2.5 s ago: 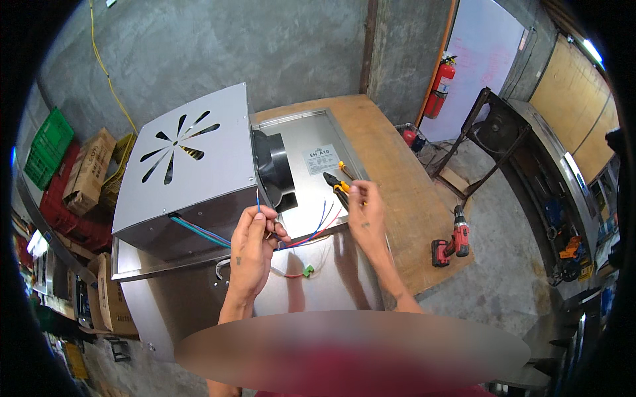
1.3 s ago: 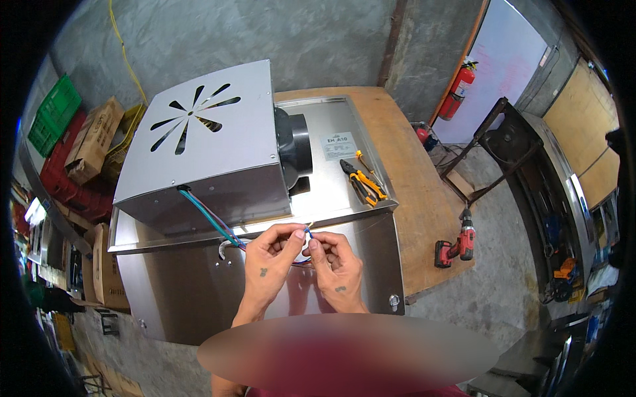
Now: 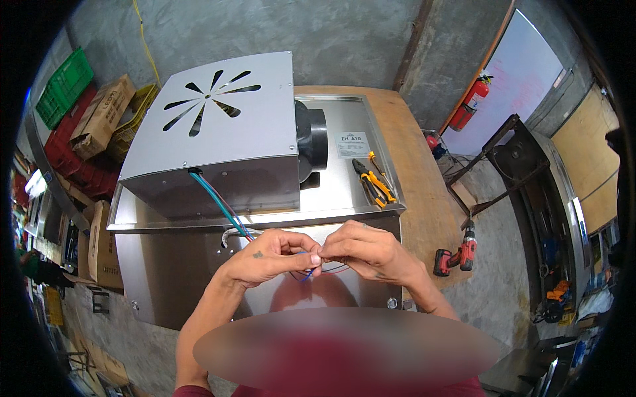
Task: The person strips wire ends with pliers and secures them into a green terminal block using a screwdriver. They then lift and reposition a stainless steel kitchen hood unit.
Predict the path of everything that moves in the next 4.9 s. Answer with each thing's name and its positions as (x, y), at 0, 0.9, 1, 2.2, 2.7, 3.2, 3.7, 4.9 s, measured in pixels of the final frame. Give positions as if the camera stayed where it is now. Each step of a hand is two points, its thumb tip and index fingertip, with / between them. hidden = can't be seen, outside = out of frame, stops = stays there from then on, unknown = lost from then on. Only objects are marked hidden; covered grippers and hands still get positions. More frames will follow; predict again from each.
blue wires: (301, 254) (298, 255) (298, 255) (298, 257) (298, 250) (308, 260) (300, 251) (258, 266)
red wires: (333, 268) (316, 274) stops
left hand: (318, 260)/(320, 262) (314, 262)/(310, 258) (313, 260)/(311, 258) (311, 264)/(310, 261) (312, 255)/(310, 252) (317, 267)/(314, 255) (313, 260)/(309, 253) (269, 267)/(270, 260)
right hand: (338, 260)/(324, 253) (336, 255)/(335, 239) (334, 260)/(332, 245) (326, 268)/(320, 258) (333, 255)/(333, 239) (327, 254)/(321, 264) (329, 263)/(321, 251) (310, 255)/(324, 250)

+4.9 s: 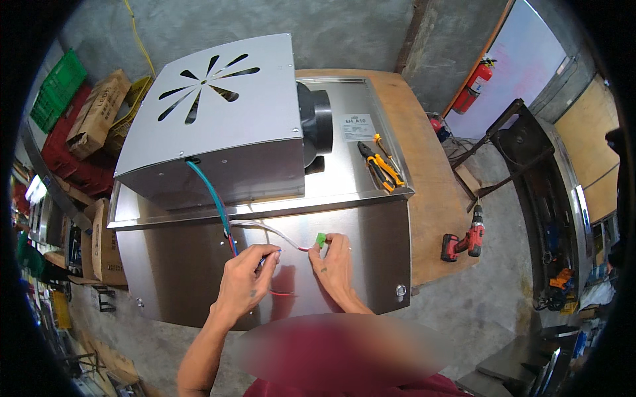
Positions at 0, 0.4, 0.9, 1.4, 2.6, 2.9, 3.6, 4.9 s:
green terminal block: (321, 239) (300, 245) (294, 254) (291, 257) (295, 242) (296, 240) stops
yellow-handled screwdriver: (386, 152) (386, 152) (386, 152) (386, 152) (386, 152) (386, 152) (390, 134) (311, 212)
blue wires: (263, 258) (259, 260) (261, 259) (261, 261) (272, 243) stops
left hand: (276, 258)/(276, 250) (273, 259)/(271, 249) (278, 262)/(279, 252) (274, 262)/(277, 254) (281, 246)/(280, 230) (292, 250)/(290, 232) (286, 247)/(281, 231) (289, 246)/(285, 229)
right hand: (317, 243)/(331, 237) (299, 256)/(304, 238) (298, 262)/(297, 244) (296, 267)/(290, 247) (299, 253)/(293, 228) (303, 251)/(297, 214) (393, 141)/(392, 128) (308, 217)/(326, 178)

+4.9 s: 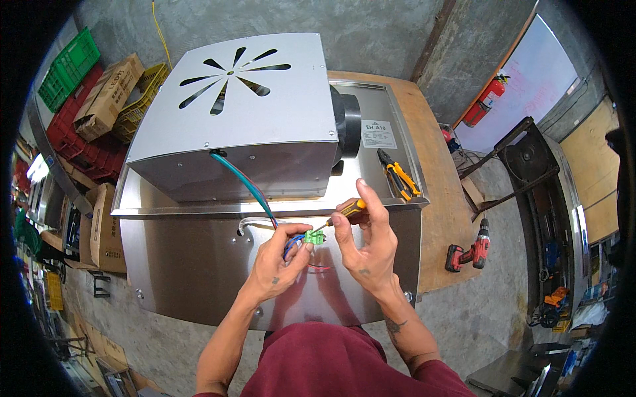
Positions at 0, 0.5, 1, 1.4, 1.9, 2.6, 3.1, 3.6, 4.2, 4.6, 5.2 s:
yellow-handled screwdriver: (339, 216) (333, 218) (326, 223) (321, 226) (319, 232) (325, 227) (327, 225) (328, 226) (327, 228) (324, 230) (320, 232)
right hand: (335, 221)/(358, 183) (327, 226)/(339, 188) (326, 235)/(324, 202) (327, 239)/(318, 209) (325, 241)/(312, 216) (327, 234)/(327, 207) (328, 235)/(328, 207) (328, 237)/(328, 208) (326, 235)/(328, 212) (323, 238)/(324, 214) (322, 240)/(317, 216)

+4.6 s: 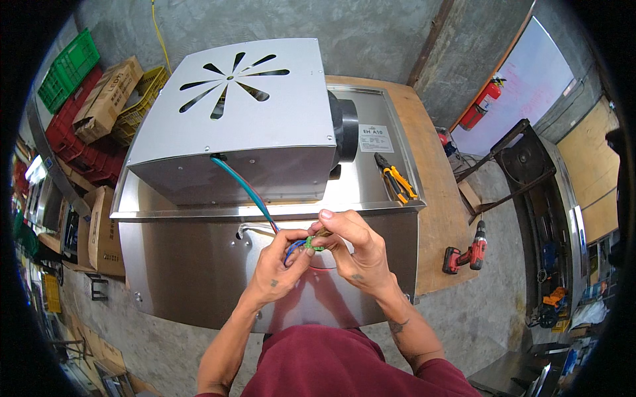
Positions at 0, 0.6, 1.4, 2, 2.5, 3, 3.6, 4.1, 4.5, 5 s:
green terminal block: (313, 244) (313, 242) (314, 239) (319, 230) (324, 236) (322, 237) (312, 243) (324, 232) (327, 236) (338, 246)
yellow-handled screwdriver: (323, 231) (319, 234) (340, 219) (386, 185) stops
blue wires: (295, 245) (296, 245) (295, 243) (303, 239) (307, 247) (302, 243) (296, 243) (303, 241) (304, 245) (312, 264)
red wires: (320, 268) (320, 268) (320, 268) (320, 268) (320, 268) (320, 268) (320, 268) (320, 268) (320, 268) (322, 289)
left hand: (311, 252)/(306, 237) (313, 252)/(310, 236) (308, 248)/(304, 233) (313, 245)/(309, 225) (300, 245)/(303, 225) (307, 250)/(305, 225) (293, 251)/(293, 236) (302, 258)/(294, 227) (298, 277)/(295, 266) (302, 297)/(305, 289)
right hand: (322, 240)/(323, 216) (321, 242)/(316, 218) (329, 226)/(357, 196) (320, 246)/(314, 218) (324, 246)/(318, 227) (324, 246)/(317, 227) (316, 252)/(313, 233) (320, 244)/(320, 225) (322, 247)/(323, 227) (333, 257)/(335, 239)

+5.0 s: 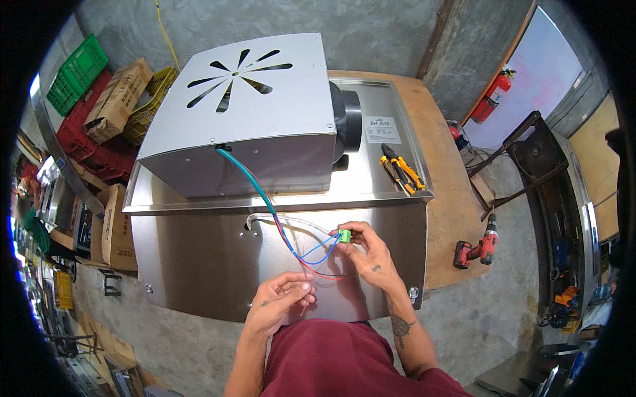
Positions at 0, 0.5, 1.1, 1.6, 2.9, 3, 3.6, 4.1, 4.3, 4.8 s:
green terminal block: (344, 236) (327, 283) (310, 296) (302, 297) (310, 295) (310, 296) (299, 289) (301, 285) (293, 284) (291, 282)
blue wires: (318, 254) (296, 282) (288, 279) (282, 279) (288, 277) (287, 278) (280, 272) (280, 269) (272, 267) (271, 265)
red wires: (321, 275) (298, 277) (275, 274) (287, 268) (291, 267) (290, 267) (299, 266) (302, 268) (291, 264) (289, 263)
left hand: (306, 287)/(311, 279) (302, 272)/(304, 267) (305, 304)/(295, 283) (307, 304)/(301, 295) (315, 300)/(306, 293) (315, 300)/(306, 294) (309, 292)/(302, 285) (311, 279)/(312, 278) (303, 276)/(303, 275) (303, 273)/(302, 274)
right hand: (338, 247)/(341, 229) (328, 292)/(325, 276) (310, 309)/(302, 283) (317, 282)/(309, 265) (315, 285)/(311, 257) (315, 285)/(311, 258) (322, 276)/(318, 258) (323, 287)/(325, 276) (328, 291)/(329, 279) (323, 287)/(323, 287)

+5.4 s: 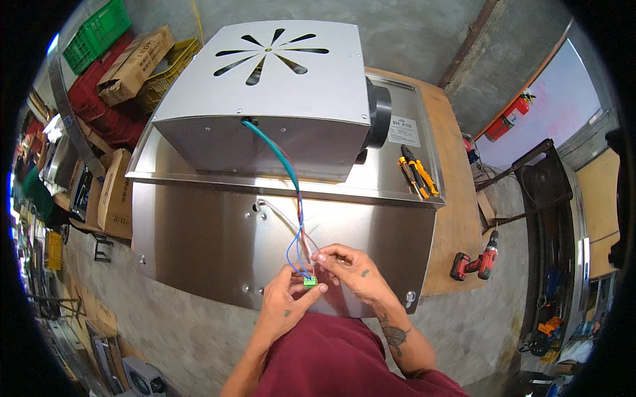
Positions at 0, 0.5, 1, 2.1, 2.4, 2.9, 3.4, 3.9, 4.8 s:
green terminal block: (310, 282) (314, 281) (315, 282) (317, 275) (317, 269) (326, 263) (322, 258) (323, 253) (326, 247)
yellow-handled screwdriver: (410, 177) (410, 177) (410, 177) (410, 177) (410, 177) (410, 177) (410, 177) (403, 168) (367, 224)
blue wires: (293, 258) (297, 256) (298, 257) (298, 250) (300, 244) (304, 238) (300, 232) (300, 229) (298, 226)
red wires: (314, 246) (319, 246) (318, 246) (320, 243) (320, 241) (325, 237) (318, 229) (318, 224) (317, 221)
left hand: (321, 285)/(312, 277) (321, 288)/(314, 280) (323, 290)/(315, 281) (324, 281)/(311, 269) (323, 276)/(300, 259) (334, 275)/(331, 248) (331, 268)/(323, 239) (335, 263)/(327, 235) (336, 258)/(328, 235)
right hand: (319, 259)/(312, 259) (323, 266)/(318, 255) (322, 269)/(316, 259) (324, 262)/(318, 255) (325, 260)/(323, 249) (334, 253)/(337, 243) (387, 199)/(388, 195) (405, 175)/(407, 168) (365, 230)/(391, 193)

